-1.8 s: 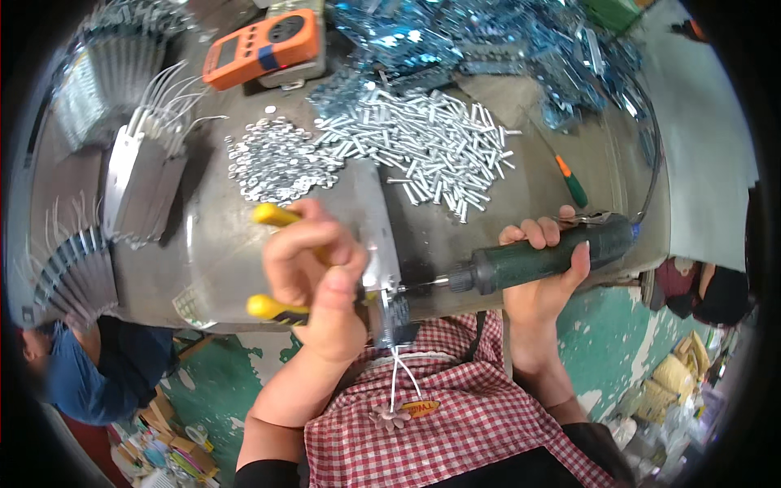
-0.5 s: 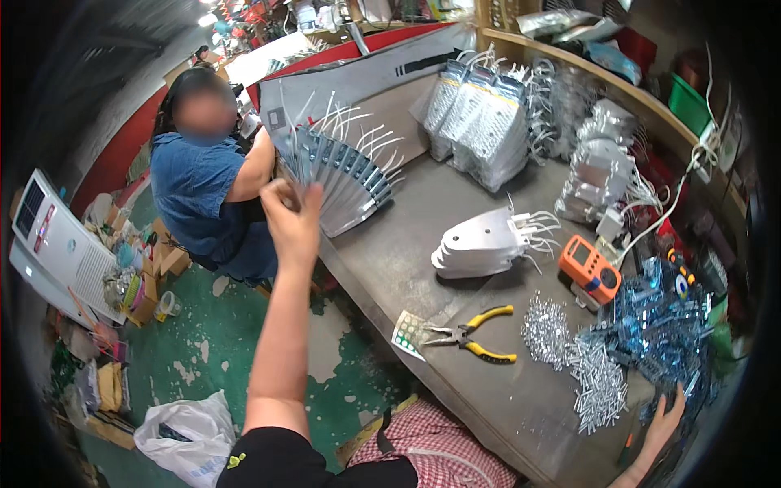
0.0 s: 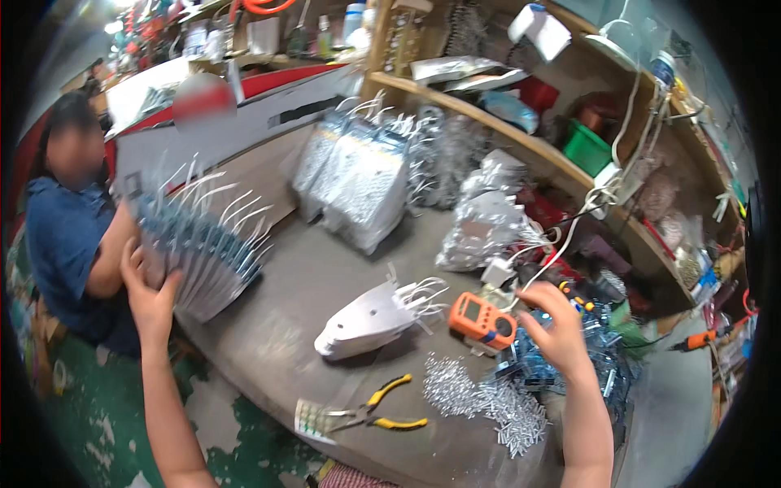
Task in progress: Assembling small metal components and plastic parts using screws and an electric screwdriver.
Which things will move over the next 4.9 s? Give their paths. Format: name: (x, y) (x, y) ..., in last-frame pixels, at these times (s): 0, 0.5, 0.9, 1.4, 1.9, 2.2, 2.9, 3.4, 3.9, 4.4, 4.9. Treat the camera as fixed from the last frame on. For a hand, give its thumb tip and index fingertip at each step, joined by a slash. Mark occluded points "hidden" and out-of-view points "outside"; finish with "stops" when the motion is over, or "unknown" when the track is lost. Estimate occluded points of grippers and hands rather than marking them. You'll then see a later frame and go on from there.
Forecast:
clear drink bottle with white lid: (404, 43) (404, 43) (417, 29) (406, 14) (472, 322) outside outside outside outside outside outside
tapered metal plate with white wires: (366, 317) (366, 317) (366, 317) (366, 317) (366, 317) (366, 317) (366, 317) (366, 317) (366, 317) (366, 317) (370, 280)
left hand: (178, 273)/(145, 245) (187, 322)/(169, 306) (229, 330)/(187, 321) (235, 328)/(202, 318) (227, 302)/(190, 287) (224, 295)/(185, 284) (193, 307)/(185, 277) (200, 305)/(207, 278) (215, 313)/(226, 289) (247, 306)/(265, 285) (352, 299)/(361, 261)
right hand: (530, 315)/(531, 293) (462, 112)/(465, 100) (414, 44)/(449, 38) (409, 33)/(428, 24) (434, 417)/(462, 336) outside/(407, 466) outside outside outside outside outside

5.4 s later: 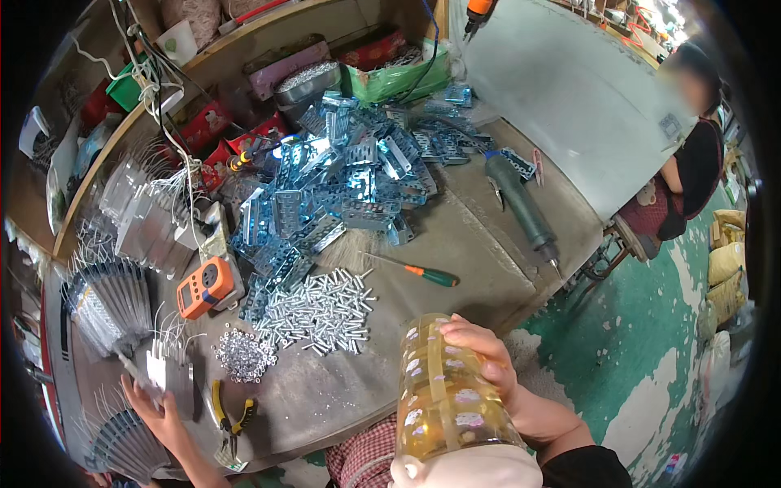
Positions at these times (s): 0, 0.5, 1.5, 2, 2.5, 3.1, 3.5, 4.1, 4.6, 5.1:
clear drink bottle with white lid: (454, 409) (449, 397) (456, 397) (470, 385) (485, 372) (493, 363) (510, 344) (518, 81) (519, 93) (504, 97)
tapered metal plate with white wires: (155, 370) (242, 414) (246, 419) (247, 419) (247, 417) (247, 416) (249, 416) (245, 416) stops
left hand: (165, 395)/(132, 378) (256, 420)/(193, 399) (262, 435)/(197, 400) (263, 431)/(198, 400) (263, 429)/(199, 397) (268, 423)/(201, 396) (261, 424)/(205, 400) (256, 428)/(193, 405) (261, 430)/(196, 405) (267, 425)/(210, 392)
right hand: (436, 404)/(474, 368) (434, 399)/(474, 361) (436, 392)/(480, 356) (446, 378)/(487, 342) (459, 366)/(499, 334) (464, 359)/(509, 326) (470, 371)/(523, 307) (499, 109)/(526, 84) (508, 126)/(521, 117) (522, 185)/(519, 185)

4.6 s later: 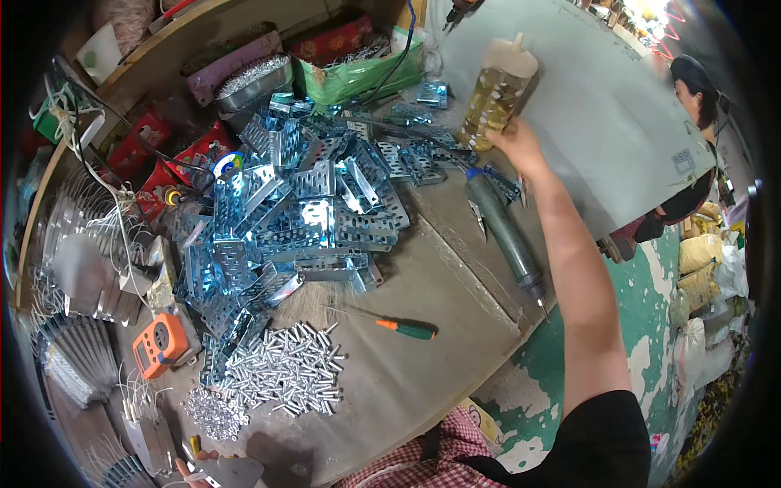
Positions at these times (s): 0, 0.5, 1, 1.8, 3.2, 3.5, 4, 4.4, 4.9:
clear drink bottle with white lid: (498, 95) (485, 107) stops
tapered metal plate with white wires: (228, 473) (226, 476) outside outside (322, 484) (322, 481) outside (322, 486) (324, 480)
blue perforated metal bracket: (503, 185) (493, 205) (310, 474) (301, 479) (299, 455) (296, 452) (312, 463) (295, 455) (307, 451)
left hand: (249, 486)/(182, 467) (254, 485)/(191, 456) outside/(191, 466) outside/(278, 468) (293, 477)/(322, 453) (301, 476)/(322, 459) outside/(333, 472) (292, 479)/(309, 453) (319, 478)/(303, 455)
right hand: (484, 133)/(498, 122) (508, 222)/(502, 217) (309, 468)/(284, 454) (326, 482)/(280, 457) (332, 450)/(325, 443) (333, 459)/(326, 455) (337, 473)/(334, 445) (350, 382)/(347, 376) outside

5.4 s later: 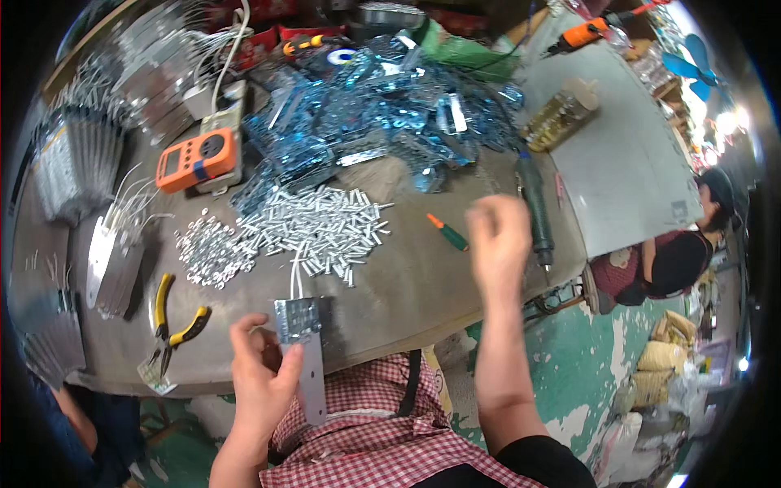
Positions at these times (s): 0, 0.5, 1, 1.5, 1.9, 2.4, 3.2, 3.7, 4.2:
dark green electric screwdriver: (537, 207) (517, 253) (444, 286) (436, 289) (432, 291) (434, 290) (435, 292) (433, 291) (431, 286)
tapered metal plate with white wires: (309, 364) (316, 368) (323, 359) (322, 362) (326, 358) (339, 359) (326, 357) stops
blue perforated metal bracket: (299, 317) (298, 323) (313, 321) (311, 323) (314, 317) (327, 317) (314, 320) (313, 318) (300, 320)
left hand: (300, 346)/(269, 313) (307, 353)/(279, 300) (331, 346)/(298, 297) (329, 348)/(299, 302) (331, 347)/(299, 297) (235, 290)/(226, 282) (303, 346)/(300, 334) (304, 341)/(300, 332) (309, 347)/(294, 322)
right hand: (478, 226)/(486, 212) (511, 267)/(506, 229) (494, 263)/(469, 240) (488, 268)/(466, 245) (481, 270)/(459, 245) (482, 269)/(459, 241) (484, 272)/(464, 249) (484, 271)/(463, 248) (468, 274)/(453, 244)

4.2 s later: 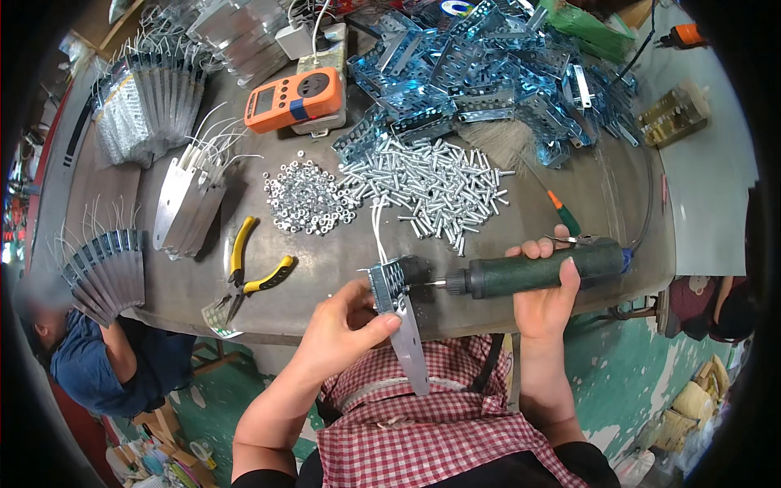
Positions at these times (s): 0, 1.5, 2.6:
dark green electric screwdriver: (537, 270) (546, 282) (532, 287)
tapered metal plate with white wires: (406, 332) (406, 331) (401, 282)
blue perforated metal bracket: (388, 284) (395, 280) (408, 339)
left hand: (395, 316)/(380, 284) (401, 313)/(389, 293) (321, 240)/(314, 229)

